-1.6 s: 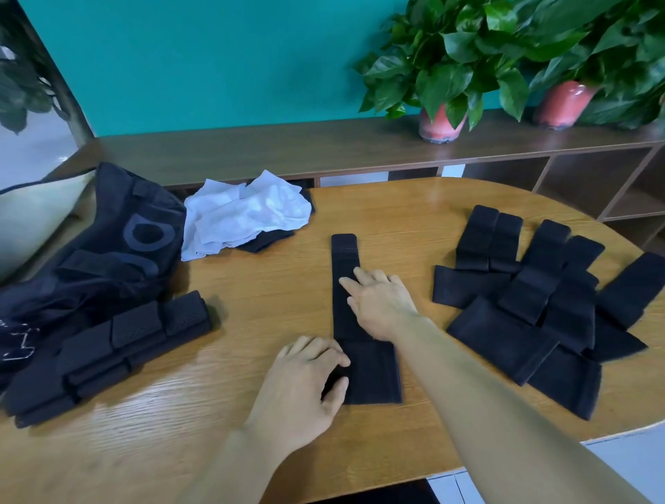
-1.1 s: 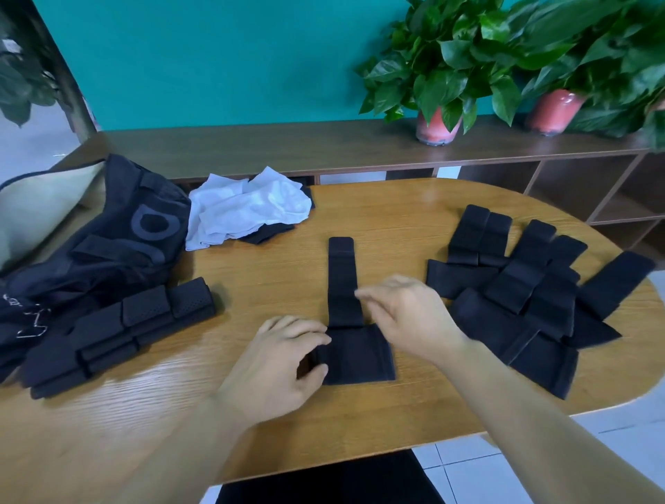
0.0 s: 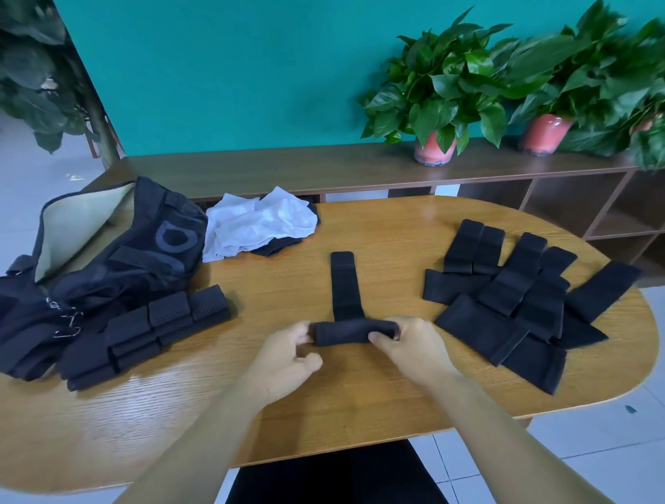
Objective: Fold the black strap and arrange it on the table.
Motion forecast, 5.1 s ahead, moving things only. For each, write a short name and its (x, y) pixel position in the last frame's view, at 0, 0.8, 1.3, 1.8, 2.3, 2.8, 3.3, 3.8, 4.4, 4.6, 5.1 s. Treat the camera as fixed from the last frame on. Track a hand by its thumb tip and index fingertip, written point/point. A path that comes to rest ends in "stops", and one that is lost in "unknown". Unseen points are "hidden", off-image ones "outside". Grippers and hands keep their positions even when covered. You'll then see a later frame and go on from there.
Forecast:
black wrist wrap strap: (351, 326) (347, 309) (342, 313) (336, 359) (335, 337) (332, 327) (331, 322) (325, 335) (333, 359) (332, 355) (332, 362)
left hand: (319, 351)/(331, 329) (325, 317)/(318, 294) (335, 322)/(338, 297) (320, 377)/(334, 337) (311, 341)/(309, 338) (310, 326)/(299, 340) (312, 317)/(317, 294) (321, 348)/(322, 315) (314, 366)/(317, 327) (315, 364)/(317, 325) (320, 363)/(319, 331)
right hand: (372, 332)/(377, 340) (368, 311)/(386, 298) (353, 320)/(346, 298) (347, 396)/(338, 341) (352, 342)/(356, 347) (351, 327)/(362, 338) (348, 322)/(351, 298) (328, 347)/(332, 327) (330, 309)/(334, 286) (336, 305)/(327, 296) (330, 319)/(319, 321)

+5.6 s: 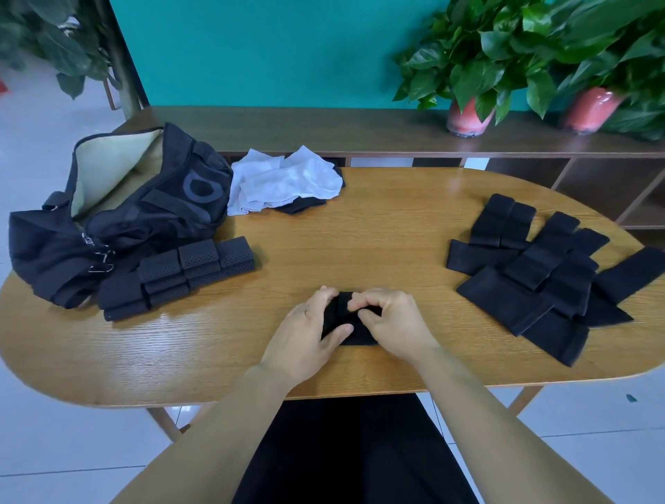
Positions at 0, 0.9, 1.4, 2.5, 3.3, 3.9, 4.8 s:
black wrist wrap strap: (351, 320) (305, 308) (201, 319) (187, 327) stops
black wrist wrap strap: (513, 289) (513, 289) (513, 289) (483, 282) (466, 306) (404, 323) (380, 321)
left hand: (348, 324)/(336, 291) (278, 322)/(295, 297) (160, 364)/(176, 342) (471, 283)/(463, 262) (439, 295)/(431, 285) (380, 312)/(358, 282) (368, 333)/(380, 295)
right hand: (362, 312)/(346, 311) (317, 308)/(313, 289) (203, 318)/(205, 311) (488, 320)/(493, 296) (531, 307)/(556, 284) (490, 311)/(497, 288) (442, 281)/(453, 249)

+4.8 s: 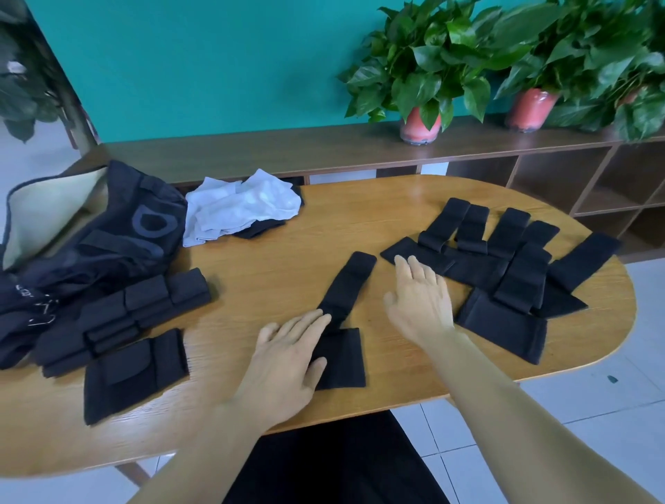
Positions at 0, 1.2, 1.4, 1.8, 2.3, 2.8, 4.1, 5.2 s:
black wrist wrap strap: (335, 339) (302, 312) (302, 317) (308, 340) (303, 301) (296, 301) (300, 336) (301, 290)
left hand: (322, 354)/(330, 313) (311, 350)/(316, 339) (308, 379)/(311, 342) (297, 351)/(309, 345) (300, 322)/(293, 317) (298, 319)/(284, 314) (320, 348)/(316, 332) (299, 301)/(292, 300)
right hand: (392, 289)/(400, 256) (322, 259)/(312, 244) (337, 292)/(321, 285) (344, 373)/(324, 323) (337, 314)/(338, 307) (334, 312)/(342, 289) (339, 342)/(320, 318) (332, 300)/(340, 288)

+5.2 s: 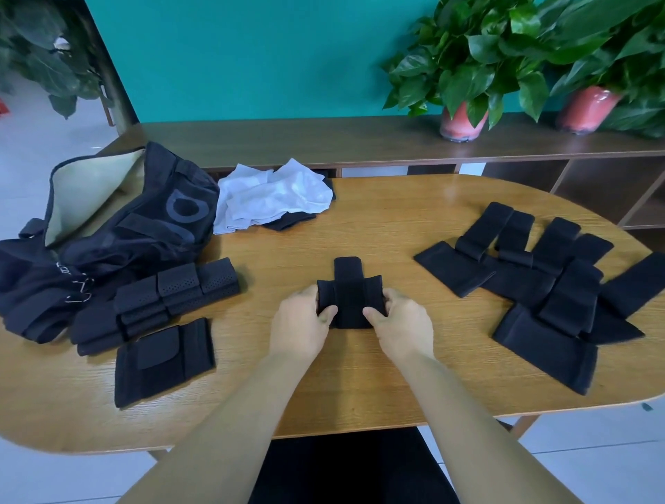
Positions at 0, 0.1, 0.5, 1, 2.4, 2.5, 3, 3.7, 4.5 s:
black wrist wrap strap: (350, 298) (351, 300) (351, 301) (340, 327) (337, 342) (335, 343) (337, 339) (348, 330) (217, 331)
left hand: (334, 302)/(327, 299) (329, 299)/(318, 294) (341, 304)/(344, 279) (322, 350)/(327, 317) (300, 353)/(310, 336) (300, 353)/(310, 336) (305, 355)/(320, 338) (311, 345)/(288, 330) (144, 349)/(106, 337)
right hand: (368, 304)/(377, 291) (373, 303)/(388, 283) (367, 302)/(358, 280) (349, 353)/(345, 329) (337, 333)/(324, 331) (340, 347)/(327, 345) (346, 345)/(327, 333) (332, 344)/(354, 315) (181, 340)/(206, 304)

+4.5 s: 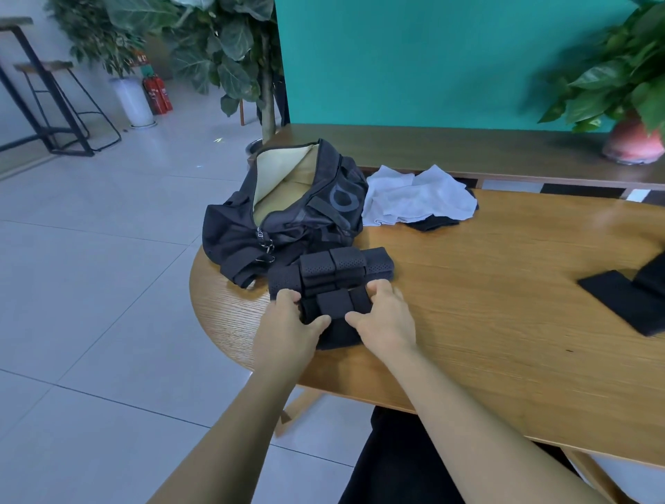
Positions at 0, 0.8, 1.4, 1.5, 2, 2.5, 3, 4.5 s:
black wrist wrap strap: (337, 314) (324, 313) (283, 319) stops
black wrist wrap strap: (632, 296) (632, 296) (632, 296) (632, 296) (653, 291) (616, 298) (569, 320) (546, 333)
left hand: (326, 310)/(296, 293) (321, 332)/(328, 300) (457, 310)/(466, 287) (490, 309)/(500, 287) (613, 292)/(631, 274) (574, 303)/(590, 296) (529, 321)/(546, 323) (541, 361)/(523, 334)
right hand: (351, 310)/(370, 284) (347, 317)/(341, 299) (487, 315)/(476, 294) (523, 321)/(511, 298) outside outside outside (553, 279)/(524, 258)

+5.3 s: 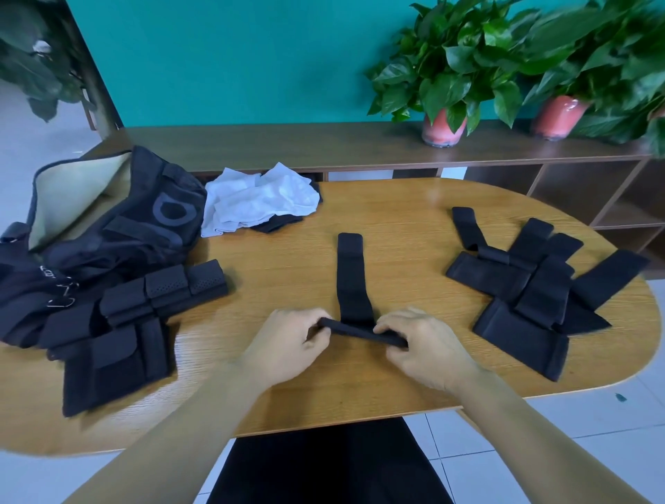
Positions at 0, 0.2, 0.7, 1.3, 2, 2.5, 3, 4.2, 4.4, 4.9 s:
black wrist wrap strap: (357, 323) (355, 307) (349, 295) (345, 293) (337, 340) (334, 359) (333, 316) (326, 313) (329, 315) (332, 310)
left hand: (327, 325)/(334, 326) (328, 321)/(325, 317) (327, 310)/(318, 317) (340, 320)/(338, 281) (322, 363)/(335, 320) (305, 361)/(324, 345) (306, 319)/(293, 338) (302, 327)/(306, 307) (303, 327)/(308, 308) (303, 318)/(309, 295)
right hand: (385, 343)/(371, 329) (379, 320)/(381, 324) (369, 306)/(377, 300) (355, 303)/(348, 281) (339, 362)/(339, 323) (366, 375)/(345, 348) (356, 325)/(366, 317) (334, 292)/(322, 275) (336, 282)/(326, 266) (324, 274)/(323, 270)

